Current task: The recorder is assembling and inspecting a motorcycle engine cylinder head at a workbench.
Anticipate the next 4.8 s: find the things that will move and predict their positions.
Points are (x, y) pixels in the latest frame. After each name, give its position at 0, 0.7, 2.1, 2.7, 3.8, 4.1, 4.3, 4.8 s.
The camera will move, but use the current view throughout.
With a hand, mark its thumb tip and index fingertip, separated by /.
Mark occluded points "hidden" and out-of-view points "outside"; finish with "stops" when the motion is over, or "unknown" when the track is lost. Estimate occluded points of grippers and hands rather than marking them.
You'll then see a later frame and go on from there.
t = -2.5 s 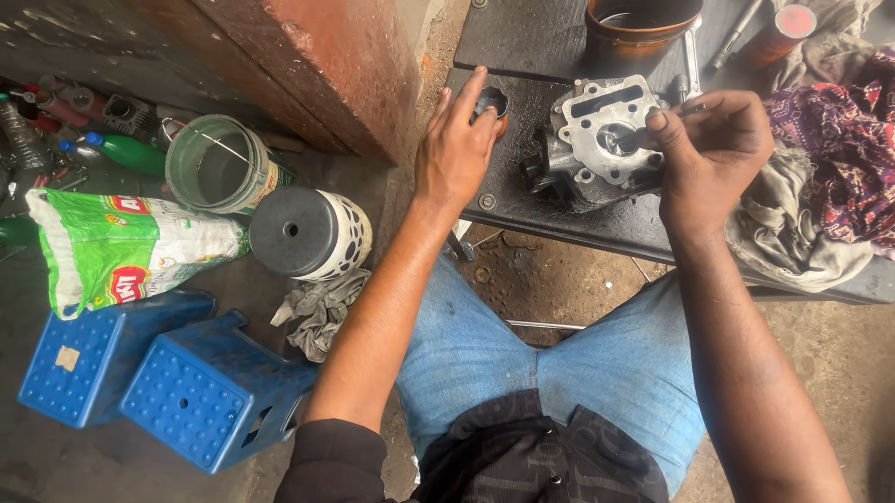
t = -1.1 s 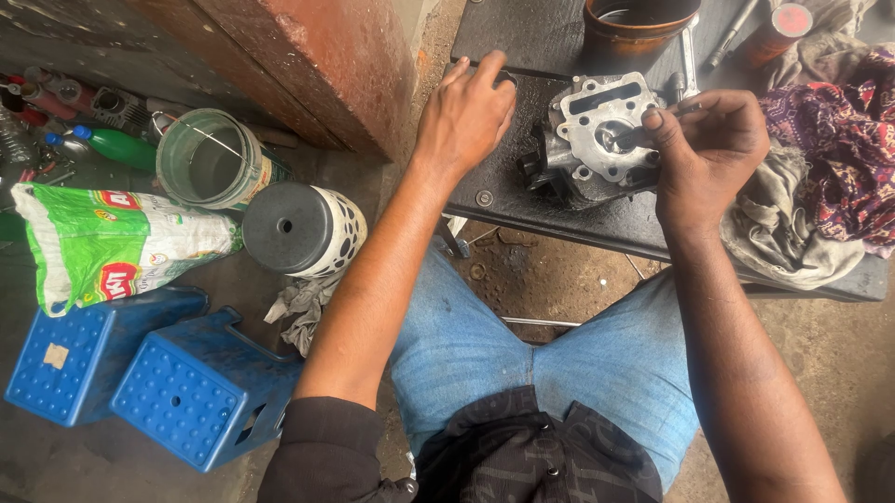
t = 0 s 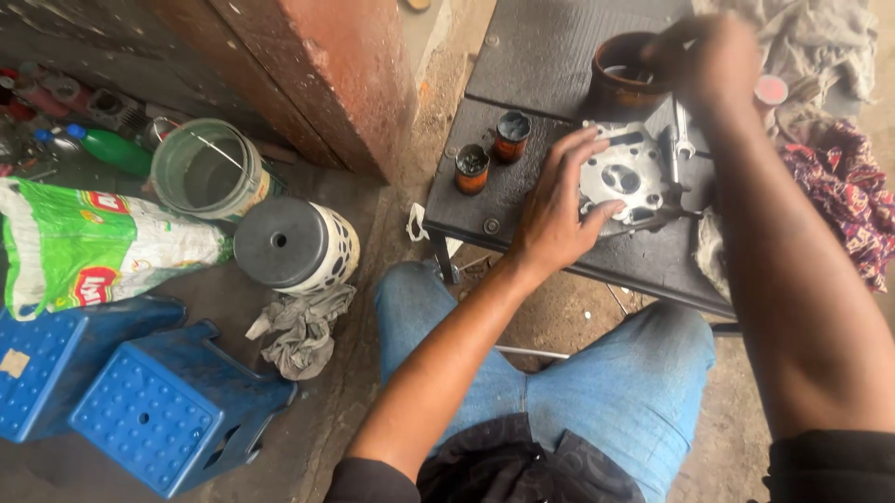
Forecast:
small orange tin of grey paste: (510, 136) (510, 136) (510, 136) (510, 136) (530, 124) (552, 127) (593, 228) (650, 245)
left hand: (624, 206)/(600, 141) (625, 208)/(603, 148) (630, 210)/(606, 143) (633, 209)/(609, 142) (536, 126)/(529, 47) (564, 154)/(554, 62) (622, 259)/(591, 163) (633, 371)/(633, 267)
right hand: (652, 49)/(660, 47) outside (633, 159)/(680, 138) (620, 166)/(658, 147) (674, 191)/(659, 170) (632, 227)/(677, 198) (583, 255)/(648, 181) (613, 260)/(672, 200)

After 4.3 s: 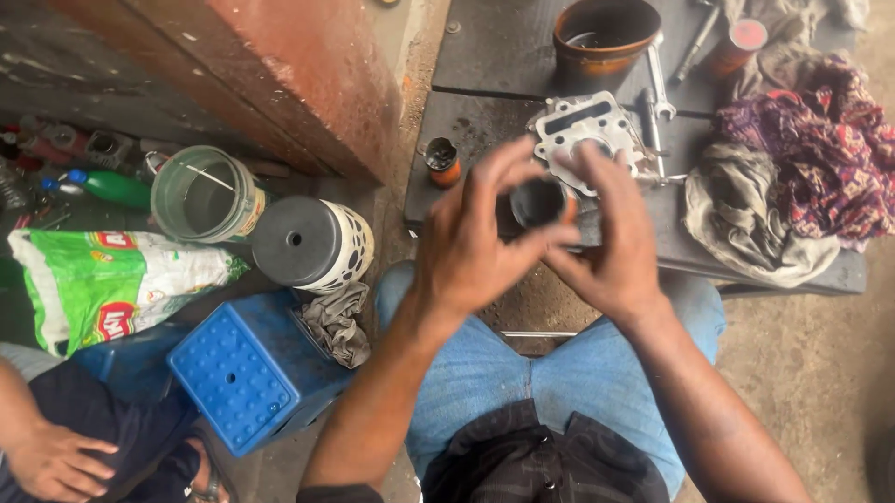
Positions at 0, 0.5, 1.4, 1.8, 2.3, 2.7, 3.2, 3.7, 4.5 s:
aluminium cylinder head: (587, 137) (587, 137) (587, 137) (587, 137) (587, 137) (587, 137) (587, 137) (587, 137) (578, 155)
small orange tin of grey paste: (543, 205) (604, 215) (610, 225) (623, 214) (512, 108) (470, 88) (460, 103) stops
bunch of purple patterned and grey rags: (794, 175) (794, 175) (794, 175) (794, 175) (794, 175) (803, 157) (799, 209) (874, 208) (823, 186)
left hand: (572, 233)/(519, 141) (580, 345)/(579, 240) (509, 334)/(592, 246) (528, 306)/(572, 220) (549, 90)/(498, 20) (478, 110)/(456, 38) (751, 229)/(737, 192) (758, 328)/(765, 300) (581, 217)/(513, 124)
right hand: (535, 234)/(584, 151) (568, 234)/(613, 166) (573, 248)/(617, 176) (580, 230)/(634, 167) (610, 234)/(677, 163) (773, 180)/(795, 146) (894, 230)/(877, 201) (848, 179)/outside (666, 194)/(661, 169)

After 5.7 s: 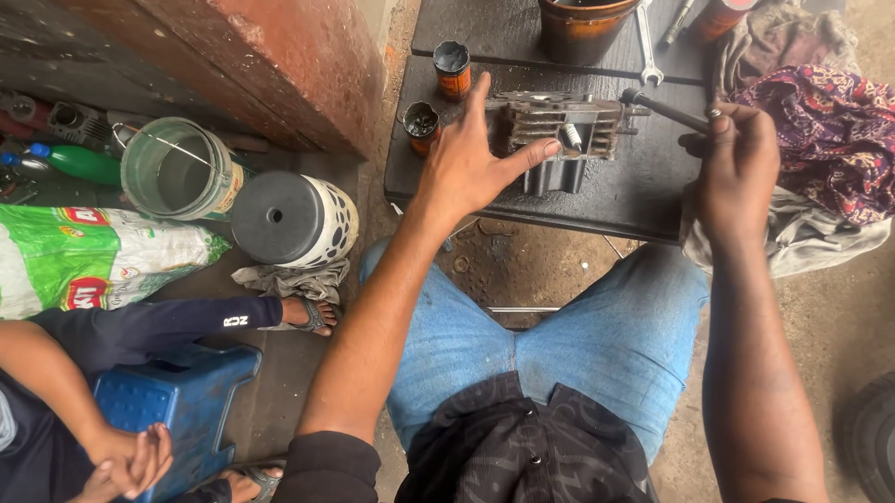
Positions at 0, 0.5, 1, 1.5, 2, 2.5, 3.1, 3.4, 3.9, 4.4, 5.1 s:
aluminium cylinder head: (559, 137) (536, 145) (508, 147) (508, 147) (507, 151) (499, 143) (501, 143) (527, 136) stops
T-handle socket wrench: (674, 113) (690, 82) (545, 247) (471, 245) (483, 226) (480, 219) (490, 206) (487, 206) (486, 207) (484, 210) (484, 215)
steel combination spanner: (646, 45) (646, 45) (646, 45) (646, 45) (646, 45) (646, 45) (646, 45) (646, 45) (639, 50) (663, 243) (557, 220)
left hand: (552, 151)/(476, 77) (539, 180)/(466, 99) (560, 295)/(585, 270) (483, 267)/(488, 249) (493, 249)/(493, 233) (493, 239)/(491, 222) (495, 229)/(499, 211) (491, 230)/(498, 212) (491, 231)/(498, 213) (491, 232)/(501, 216) (485, 230)/(506, 218)
right hand: (720, 117)/(713, 118) (740, 96)/(748, 85) (544, 304)/(541, 289) (485, 155)/(526, 94) (503, 166)/(523, 73) (501, 142)/(514, 69) (493, 141)/(521, 63) (675, 33)/(678, 27) (636, 98)/(668, 93) (697, 233)/(710, 233) (580, 239)/(596, 239)

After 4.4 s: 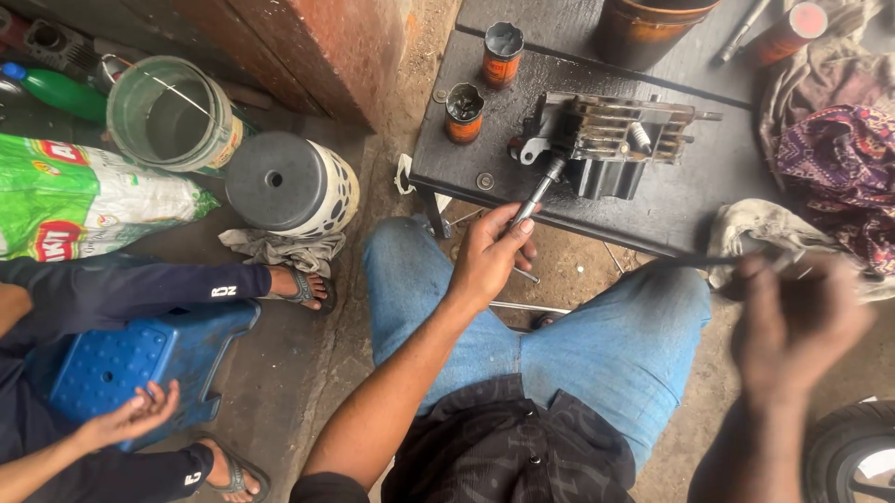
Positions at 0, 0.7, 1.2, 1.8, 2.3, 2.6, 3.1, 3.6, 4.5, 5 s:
aluminium cylinder head: (611, 141) (611, 141) (611, 141) (611, 141) (611, 141) (611, 141) (611, 141) (611, 141) (561, 128) (584, 132)
steel combination spanner: (727, 261) (608, 220) (593, 196) (579, 129) (574, 120) (572, 99) (640, 175) (733, 205) (732, 169) (732, 150)
right hand: (762, 255)/(777, 258) (627, 244)/(643, 246) (607, 201)/(625, 203) (576, 128)/(580, 111) (572, 119)/(589, 91) (568, 113)/(582, 91) (635, 189)/(631, 177) (729, 198)/(733, 203) (532, 161)/(578, 82) (549, 139)/(602, 58)

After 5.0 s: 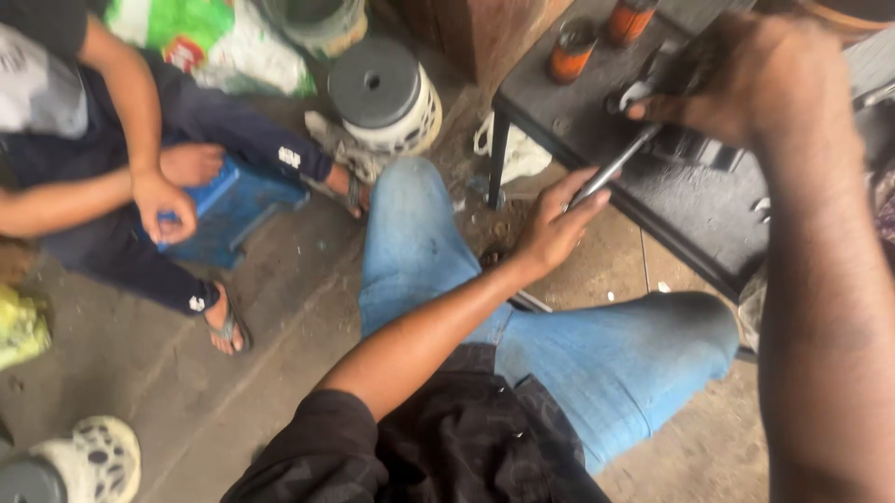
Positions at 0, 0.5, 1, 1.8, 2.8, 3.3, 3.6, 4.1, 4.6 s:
aluminium cylinder head: (685, 105) (686, 84) (677, 99) (700, 122) (686, 125) (707, 133) (701, 129) (692, 120) (694, 114)
T-handle socket wrench: (610, 169) (613, 163) (606, 169) (616, 182) (616, 145) (606, 151) (608, 155) (586, 166) (592, 158)
left hand: (609, 195)/(613, 172) (603, 194)/(609, 158) (593, 199)/(596, 157) (614, 204)/(612, 172) (579, 157)/(601, 174) (589, 213)/(587, 165) (558, 238)/(559, 199) (537, 211)/(545, 175) (544, 234)/(562, 205)
right hand: (648, 114)/(729, 56) (642, 114)/(716, 56) (629, 122)/(699, 63) (648, 134)/(728, 81) (670, 95)/(702, 76) (703, 113)/(724, 113) unknown

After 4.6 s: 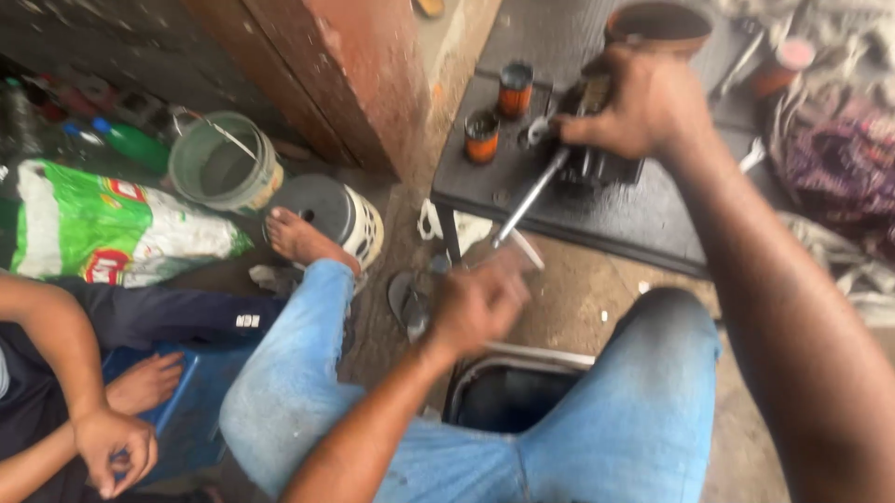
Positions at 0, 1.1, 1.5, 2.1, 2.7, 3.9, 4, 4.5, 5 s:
T-handle socket wrench: (527, 203) (519, 201) (522, 204) (522, 201) (522, 201) (520, 208) (516, 208) (515, 214) (509, 215)
left hand: (518, 288)/(521, 254) (478, 259)/(473, 218) (502, 285)/(512, 254) (498, 278)/(486, 240) (499, 282)/(504, 250) (495, 281)/(495, 234) (518, 308)/(528, 259) (493, 279)/(485, 232) (492, 276)/(486, 279)
right hand: (565, 129)/(598, 71) (557, 122)/(592, 74) (558, 121)/(598, 67) (562, 124)/(595, 72) (558, 121)/(593, 61) (549, 129)/(590, 75) (552, 128)/(592, 75) (551, 131)/(599, 73) (547, 137)/(587, 86)

